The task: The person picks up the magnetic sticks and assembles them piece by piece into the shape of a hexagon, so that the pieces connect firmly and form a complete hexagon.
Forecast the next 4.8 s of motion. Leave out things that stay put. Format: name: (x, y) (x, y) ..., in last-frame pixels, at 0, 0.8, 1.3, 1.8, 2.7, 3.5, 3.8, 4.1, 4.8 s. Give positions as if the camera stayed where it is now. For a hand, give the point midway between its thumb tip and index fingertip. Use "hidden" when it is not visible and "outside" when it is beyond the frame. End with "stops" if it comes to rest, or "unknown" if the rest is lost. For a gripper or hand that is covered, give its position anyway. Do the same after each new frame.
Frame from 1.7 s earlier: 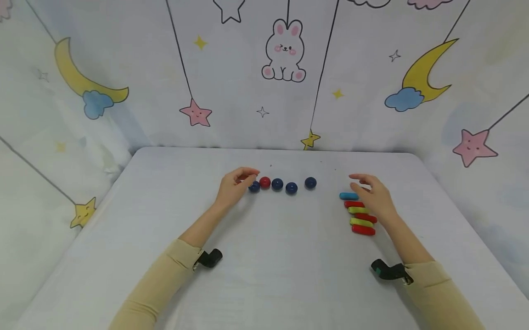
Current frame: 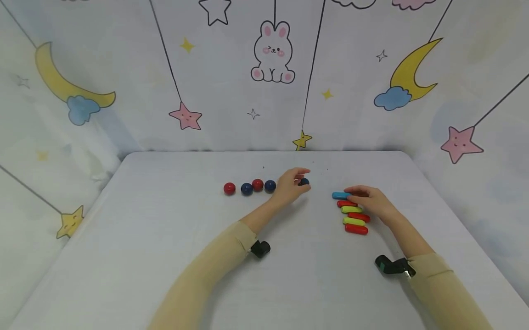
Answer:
dark blue magnetic ball: (303, 183) (307, 187) (310, 191) (312, 201) (298, 214) (266, 231) (255, 235) (247, 237) (244, 238)
left hand: (311, 179) (317, 187) (320, 193) (321, 203) (305, 217) (272, 232) (260, 236) (251, 238) (250, 240)

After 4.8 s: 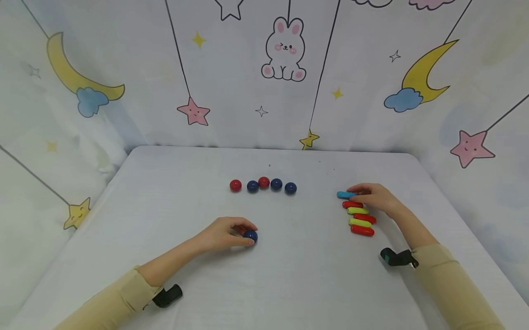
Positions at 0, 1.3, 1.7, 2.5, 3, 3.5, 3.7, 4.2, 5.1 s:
light blue magnetic stick: (346, 195) (303, 210) (285, 225) (267, 234) stops
dark blue magnetic ball: (291, 188) (291, 188) (291, 188) (291, 188) (291, 188) (291, 188) (291, 188) (289, 190) (282, 221)
right hand: (352, 196) (309, 212) (290, 225) (271, 235) (275, 223) (295, 187) (293, 187) (290, 191) (281, 223)

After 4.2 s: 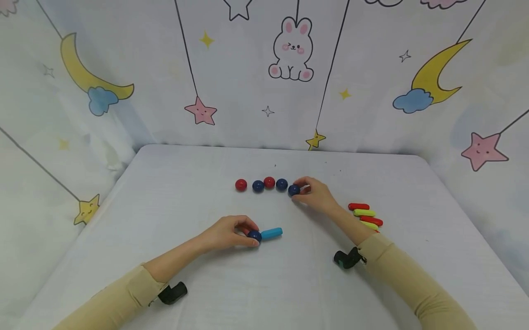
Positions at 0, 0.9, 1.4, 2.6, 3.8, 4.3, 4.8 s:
dark blue magnetic ball: (294, 191) (287, 221) (287, 225) stops
red magnetic stick: (359, 206) (359, 206) (359, 206) (359, 206) (353, 203) (331, 206) (306, 220)
left hand: (259, 239) (259, 238) (259, 238) (286, 228) stops
right hand: (296, 192) (286, 224) (286, 228) (297, 226) (353, 205) (329, 207) (303, 222)

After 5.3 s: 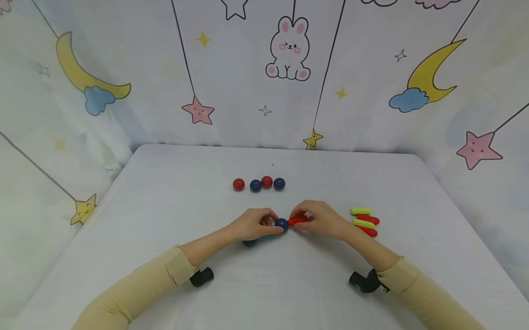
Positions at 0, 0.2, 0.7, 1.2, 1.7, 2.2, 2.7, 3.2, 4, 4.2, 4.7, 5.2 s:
dark blue magnetic ball: (250, 242) (248, 242) (241, 243) (233, 244) (227, 241) (223, 239) (221, 238) (220, 238) hidden hidden hidden hidden
light blue magnetic stick: hidden hidden (258, 238) (246, 240) hidden hidden hidden hidden hidden hidden hidden hidden
dark blue magnetic ball: (282, 225) (280, 225) (274, 223) (266, 221) (259, 218) (255, 216) (252, 216) (251, 216) hidden hidden hidden hidden
red magnetic stick: (298, 221) (297, 221) (292, 222) (283, 221) (276, 219) (271, 218) (268, 216) (267, 217) (270, 212) stops
dark blue magnetic ball: (279, 183) (279, 183) (279, 183) (279, 183) (279, 183) (280, 186) (283, 206) (282, 213) stops
left hand: (281, 227) (280, 228) (285, 225) (278, 226) (272, 224) (268, 222) (266, 220) (266, 219) (284, 215) stops
right hand: (294, 223) (293, 223) (291, 225) (289, 200) (282, 183) (281, 188) (282, 208) (282, 214) (291, 213) (311, 209) (357, 208) (353, 210)

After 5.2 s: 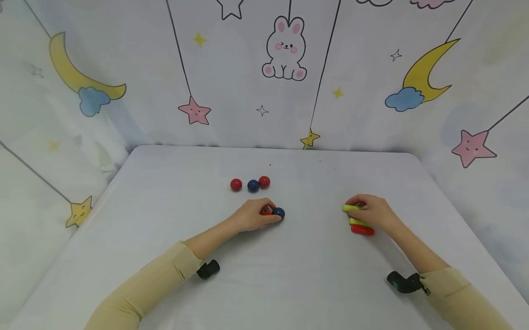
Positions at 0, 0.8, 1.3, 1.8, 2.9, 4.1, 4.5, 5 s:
dark blue magnetic ball: (279, 214) (278, 213) (276, 215) (273, 216) (261, 213) stops
yellow-green magnetic stick: (353, 208) (303, 213) (293, 214) (288, 215) (275, 216) stops
red magnetic ball: (264, 182) (264, 182) (264, 182) (264, 182) (264, 182) (285, 198) (292, 210) (291, 212)
right hand: (350, 209) (300, 215) (289, 216) (293, 217) (273, 186) (285, 199) (294, 210) (292, 213)

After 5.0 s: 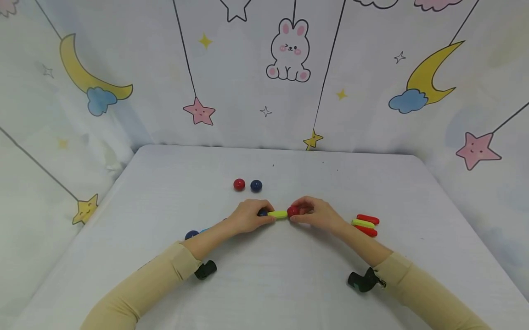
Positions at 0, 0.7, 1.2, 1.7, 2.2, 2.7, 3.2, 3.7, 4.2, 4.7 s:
dark blue magnetic ball: (192, 237) (192, 237) (190, 237) (186, 238) (184, 239) (183, 239) (180, 240) (174, 242) (160, 243) (158, 243)
light blue magnetic stick: (205, 230) (210, 229) (209, 229) (204, 231) (202, 231) (201, 231) (198, 233) (192, 233) (179, 235) (177, 235)
dark blue magnetic ball: hidden (227, 221) (226, 222) (221, 223) (220, 223) (218, 224) (215, 224) (210, 226) (198, 228) (195, 228)
red magnetic stick: hidden hidden hidden hidden hidden hidden hidden (225, 221) (215, 222) (213, 223)
dark blue magnetic ball: (263, 213) hidden hidden hidden hidden hidden hidden hidden (230, 215) (228, 215)
red magnetic ball: (293, 212) (294, 212) (293, 213) (289, 214) (287, 213) (286, 214) (283, 213) (279, 212) (267, 212) (265, 212)
red magnetic stick: (368, 219) (368, 219) (368, 218) (368, 217) (351, 210) (310, 211) (300, 212) (293, 212) (281, 213) (279, 213)
left hand: (276, 218) (292, 215) (293, 215) (289, 216) (287, 216) (286, 216) (284, 216) (289, 215) (278, 217) (276, 217)
right hand: (295, 213) (297, 214) (332, 206) (371, 216) (351, 211) (310, 214) (298, 215) (295, 215) (284, 199) (260, 186)

